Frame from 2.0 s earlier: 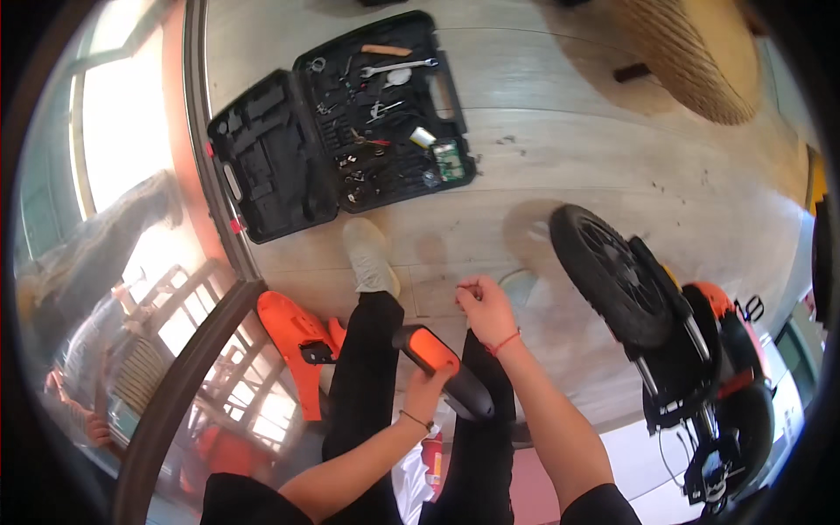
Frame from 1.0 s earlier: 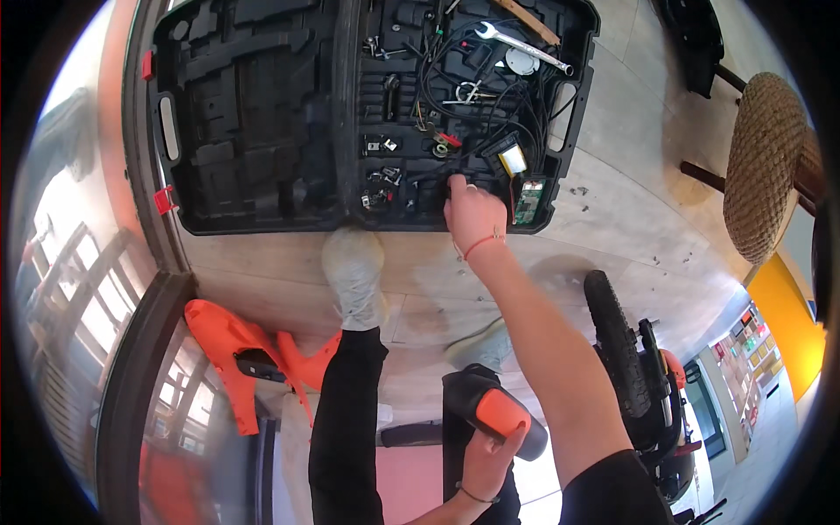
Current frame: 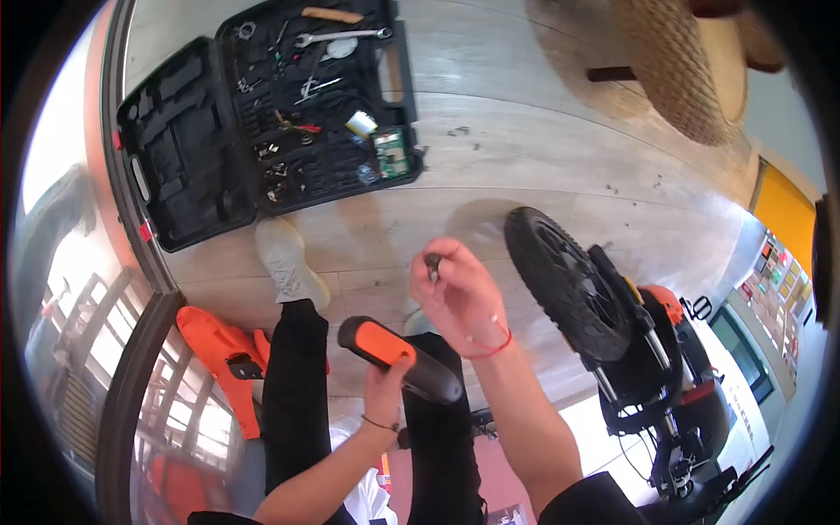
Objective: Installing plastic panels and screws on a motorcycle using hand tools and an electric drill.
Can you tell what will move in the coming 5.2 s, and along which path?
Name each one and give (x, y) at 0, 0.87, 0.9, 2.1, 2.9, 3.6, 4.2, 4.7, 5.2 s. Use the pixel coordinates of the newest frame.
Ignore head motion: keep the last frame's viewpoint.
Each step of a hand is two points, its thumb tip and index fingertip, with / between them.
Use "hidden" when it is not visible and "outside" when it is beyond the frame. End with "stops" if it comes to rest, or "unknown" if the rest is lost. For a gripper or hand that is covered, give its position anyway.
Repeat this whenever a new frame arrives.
black plastic panel with orange insert: (400, 358) (568, 496) (569, 500) (551, 519) (552, 516) (543, 509) (533, 508) stops
dark bolt with washer: (433, 265) (584, 511) (584, 516) outside outside outside stops
left hand: (406, 358)/(406, 351) outside/(572, 507) outside/(574, 512) outside outside outside outside stops
right hand: (447, 267)/(432, 250) (577, 520)/(603, 507) (576, 524)/(604, 511) outside outside outside outside outside outside

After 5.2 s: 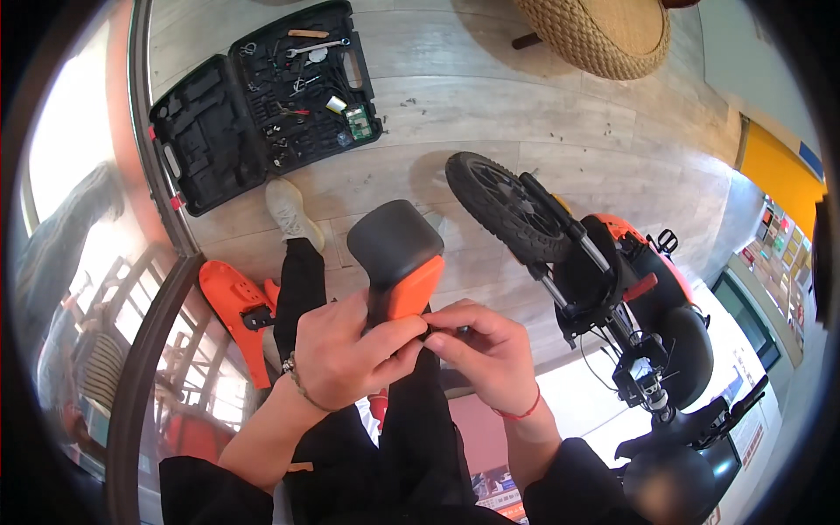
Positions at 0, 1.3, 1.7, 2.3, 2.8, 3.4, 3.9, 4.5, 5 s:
black plastic panel with orange insert: (400, 268) (415, 274) (413, 275) (418, 281) (423, 309) (368, 419) (507, 469) (534, 477) (585, 447)
dark bolt with washer: (427, 332) (439, 336) (434, 338) (438, 341) (460, 367) hidden hidden hidden hidden
left hand: (407, 341)/(416, 324) (418, 340)/(430, 326) (417, 341)/(428, 327) (418, 345)/(432, 331) (440, 382)/(451, 364) (368, 422)/(372, 413) (499, 479)/(498, 472) (535, 479)/(533, 475) (585, 448)/(583, 446)
right hand: (432, 345)/(427, 319) (440, 351)/(440, 324) (438, 347)/(436, 330) (436, 356)/(437, 328) (460, 384)/(461, 357) (414, 470)/(401, 459) (509, 492)/(510, 484) (536, 484)/(536, 479) (583, 453)/(583, 450)

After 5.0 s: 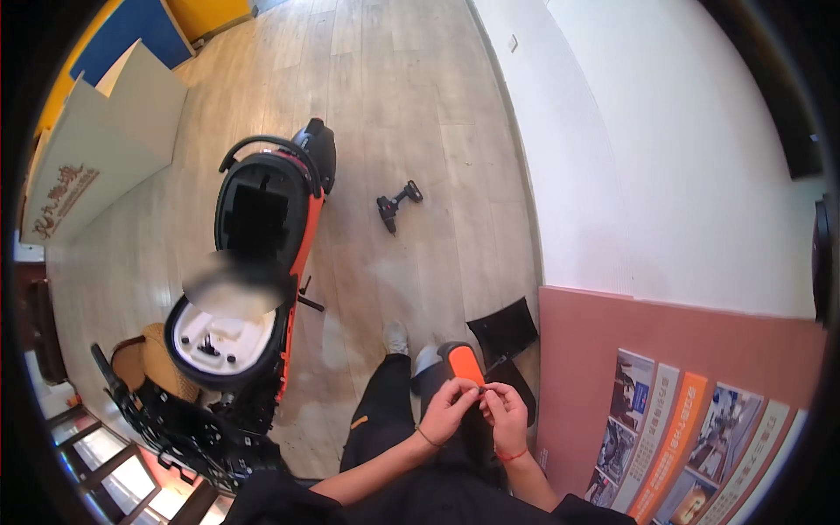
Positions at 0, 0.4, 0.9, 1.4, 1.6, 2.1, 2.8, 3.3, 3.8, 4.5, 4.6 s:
black plastic panel with orange insert: (470, 388) (394, 284) (377, 240) (367, 230) (363, 221) (343, 222) (359, 234) stops
dark bolt with washer: hidden (367, 267) (359, 231) (354, 224) (361, 216) (346, 208) (324, 197) stops
left hand: (472, 390)/(473, 388) (363, 267)/(365, 267) (355, 229)/(358, 232) (349, 224)/(354, 225) (353, 221)/(358, 221) (338, 222)/(346, 222) (345, 231)/(347, 231) (349, 232)/(349, 231) stops
right hand: (490, 392)/(487, 386) (451, 249)/(446, 248) (417, 226)/(418, 227) (406, 224)/(407, 219) (366, 216)/(364, 209) (342, 206)/(343, 204) (325, 200)/(327, 196) (326, 199)/(328, 195) (326, 199)/(328, 195) (325, 197)/(326, 201) (325, 195)/(326, 202)

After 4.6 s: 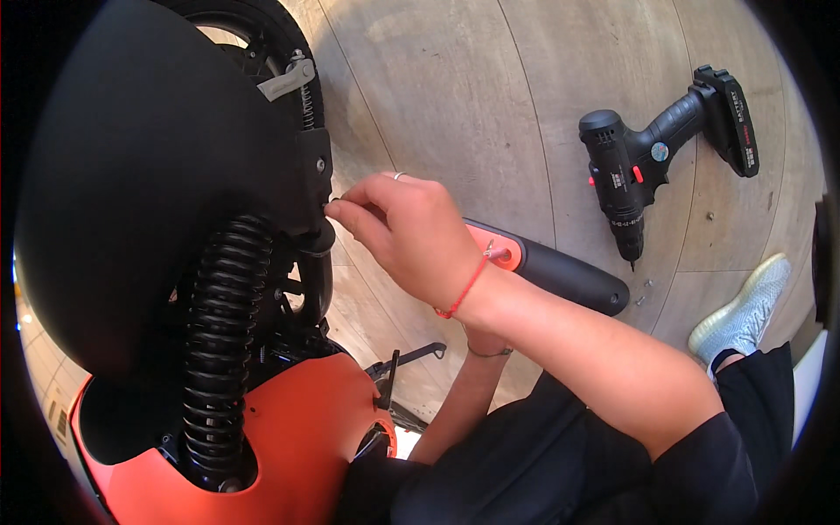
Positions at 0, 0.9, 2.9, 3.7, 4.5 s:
dark bolt with washer: (332, 203) (332, 203) hidden (337, 207) (350, 187)
left hand: (508, 278)/(494, 244) (523, 296)/(500, 255) (491, 279)/(501, 253) (507, 277)/(504, 255) (497, 256)/(505, 243)
right hand: (337, 208)/(359, 215) (337, 190)/(346, 205) (339, 196)/(352, 208) (334, 194)/(346, 223) (337, 173)/(350, 180)

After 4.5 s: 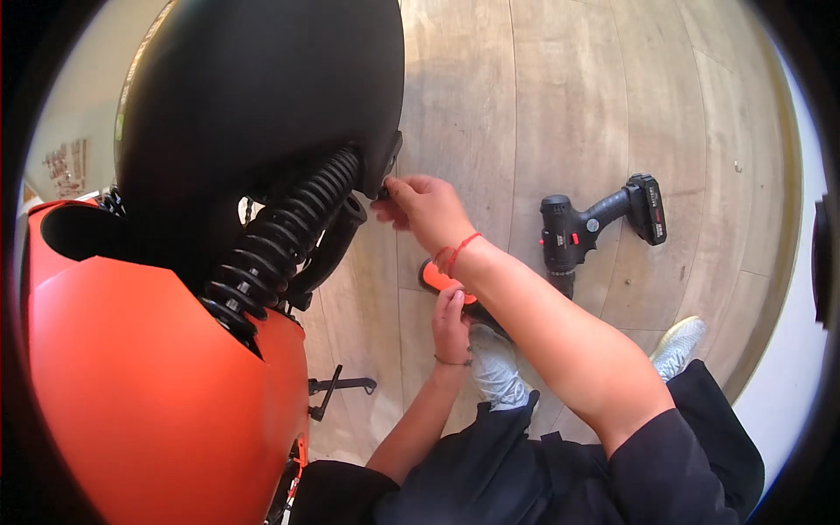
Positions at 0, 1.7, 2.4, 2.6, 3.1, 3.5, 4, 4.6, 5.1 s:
black plastic panel with orange insert: (472, 302) (473, 308) (468, 309) (469, 306) (473, 304) (477, 297) (437, 243) (417, 253) (509, 278)
dark bolt with washer: (383, 193) (381, 194) (383, 195) (383, 195) (390, 193) (472, 218) hidden hidden hidden
left hand: (453, 296)/(461, 287) (458, 298)/(459, 285) (460, 300)/(420, 287) (468, 302)/(443, 285) (470, 303)/(475, 298) (473, 303)/(461, 285) (447, 261)/(439, 242) (425, 265)/(412, 234) (511, 285)/(504, 257)
right hand: (385, 176)/(380, 190) (378, 188)/(375, 198) (382, 203)/(389, 187) (389, 192)/(384, 192) (387, 200)/(394, 191) (476, 218)/(466, 215) (448, 258)/(439, 246) (466, 245)/(456, 230) (553, 264)/(552, 249)

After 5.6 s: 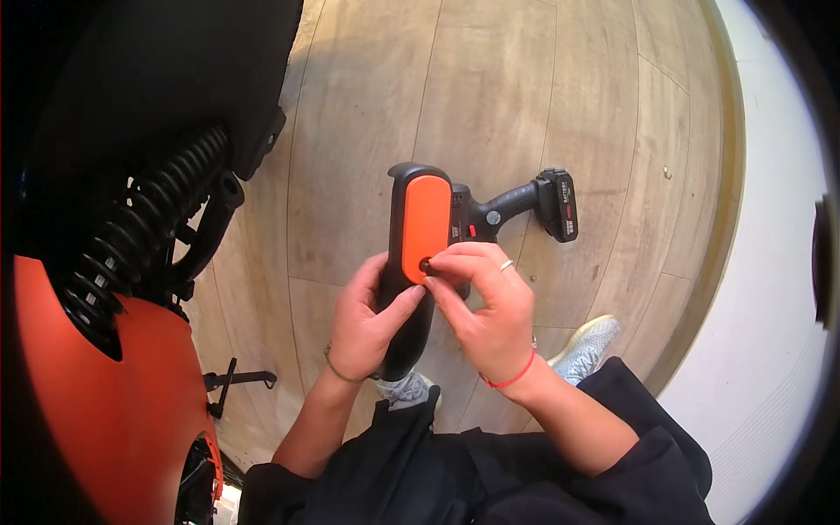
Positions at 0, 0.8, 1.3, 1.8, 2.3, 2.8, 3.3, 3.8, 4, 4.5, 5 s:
black plastic panel with orange insert: (415, 270) (422, 275) (432, 283) (431, 283) (431, 278) (433, 274) (433, 271) (371, 252) (365, 241) (327, 250) (327, 250)
dark bolt with washer: (427, 265) (434, 268) (444, 276) (444, 277) (446, 275) (446, 277) (450, 278) (468, 281) (459, 293) (457, 361) (463, 375)
left hand: (416, 289)/(410, 254) (426, 292)/(420, 264) (437, 301)/(434, 271) (437, 299)/(436, 272) (436, 300)/(434, 271) (438, 302)/(432, 269) (435, 304)/(428, 271) (377, 254)/(366, 236) (369, 239)/(357, 216) (455, 375)/(448, 347) (447, 378)/(450, 362)
right hand: (437, 280)/(440, 261) (448, 279)/(454, 264) (459, 287)/(461, 273) (456, 288)/(460, 274) (456, 289)/(464, 271) (460, 287)/(464, 274) (459, 287)/(467, 272) (481, 291)/(476, 266) (476, 306)/(467, 275) (470, 373)/(468, 336) (471, 384)/(471, 356)

